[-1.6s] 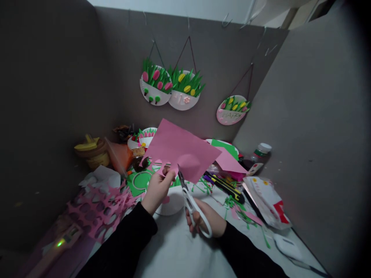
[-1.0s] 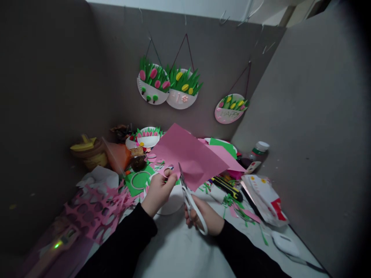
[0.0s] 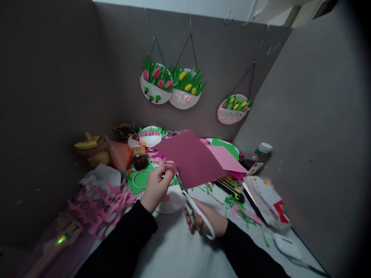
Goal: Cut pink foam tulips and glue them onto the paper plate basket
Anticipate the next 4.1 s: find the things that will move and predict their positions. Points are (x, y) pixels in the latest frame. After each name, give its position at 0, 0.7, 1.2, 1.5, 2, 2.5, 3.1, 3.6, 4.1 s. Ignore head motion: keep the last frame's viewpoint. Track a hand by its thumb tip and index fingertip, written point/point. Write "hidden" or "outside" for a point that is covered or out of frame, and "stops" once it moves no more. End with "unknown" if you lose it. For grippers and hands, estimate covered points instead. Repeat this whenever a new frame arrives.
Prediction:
pink foam sheet with cut edge: (189, 158) (177, 155) (188, 175) (187, 170) (190, 171) (190, 171) (194, 173) stops
white-handled scissors: (191, 205) (193, 209) (190, 204) (190, 202) (192, 199) (192, 198) (192, 198) (192, 199) (192, 196)
left hand: (172, 170)/(173, 178) (163, 164)/(163, 170) (169, 165)/(167, 167) (172, 166)/(168, 165) (177, 169)/(173, 170) (178, 170)/(173, 171) (175, 168)/(172, 172) (174, 168)/(171, 174) (180, 170)/(178, 181)
right hand: (188, 226)/(186, 213) (201, 234)/(188, 223) (199, 218)/(185, 216) (188, 220)/(187, 211) (194, 218)/(188, 209) (194, 218)/(189, 209) (196, 218)/(189, 211) (196, 220)/(190, 213) (191, 216)/(189, 210)

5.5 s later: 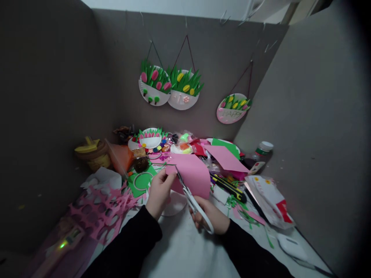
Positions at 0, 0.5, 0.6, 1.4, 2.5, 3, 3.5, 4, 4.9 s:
pink foam sheet with cut edge: (190, 173) (189, 169) (189, 169) (193, 170) (193, 177) (191, 180) (191, 181) (187, 184) (183, 186)
left hand: (176, 172)/(177, 176) (175, 173)/(174, 179) stops

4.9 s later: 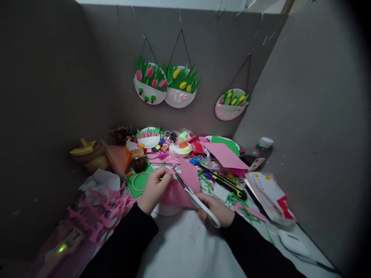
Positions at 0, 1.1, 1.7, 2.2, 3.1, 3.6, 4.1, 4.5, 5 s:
pink foam sheet with cut edge: (181, 186) (176, 187) (176, 184) (178, 182) (182, 174) stops
white-handled scissors: (195, 198) (194, 197) (193, 198) (194, 195) (200, 177) (196, 178) (203, 183) stops
small pink foam tulip cutout: hidden hidden (169, 170) (169, 170) (175, 176) (172, 175) (171, 175) (173, 178) (172, 182)
left hand: (172, 172)/(170, 181) (170, 172)/(170, 179) (168, 171)/(167, 176) (167, 170)/(167, 176) (177, 180)/(175, 183) (170, 179)/(173, 175) (170, 176)/(170, 172) (172, 178)/(170, 183) (170, 184)/(169, 188)
right hand: (200, 217)/(197, 208) (203, 218)/(197, 210) (202, 217)/(198, 210) (201, 212)/(199, 206) (205, 188)/(208, 183) (205, 188)/(205, 184) (173, 181)/(176, 177) (175, 180)/(178, 177) (174, 182)/(175, 181)

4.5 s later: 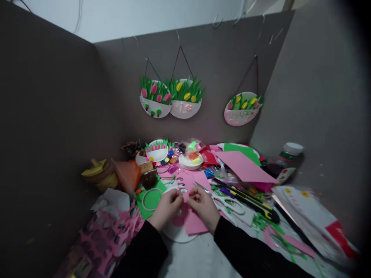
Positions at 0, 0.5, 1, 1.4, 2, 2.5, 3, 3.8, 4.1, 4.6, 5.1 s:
small pink foam tulip cutout: (185, 197) (184, 201) (181, 204) (182, 204) (184, 205) (183, 205) (182, 203) (183, 203) (183, 204) (183, 205) (185, 203)
left hand: (184, 197)/(182, 202) (182, 204)/(182, 209) (178, 203)/(176, 209) (180, 204)/(179, 206) (182, 208)/(181, 210) (182, 208)/(181, 210) (179, 204)/(175, 208) (183, 205)/(179, 208) (183, 204)/(179, 209) (183, 205)/(179, 209) (186, 208)/(185, 205)
right hand: (187, 199)/(190, 195) (186, 202)/(188, 200) (186, 206)/(182, 201) (186, 204)/(184, 204) (186, 205)/(184, 205) (184, 204)/(186, 204) (184, 203)/(185, 201) (184, 203)/(185, 204) (185, 203)/(185, 206) stops

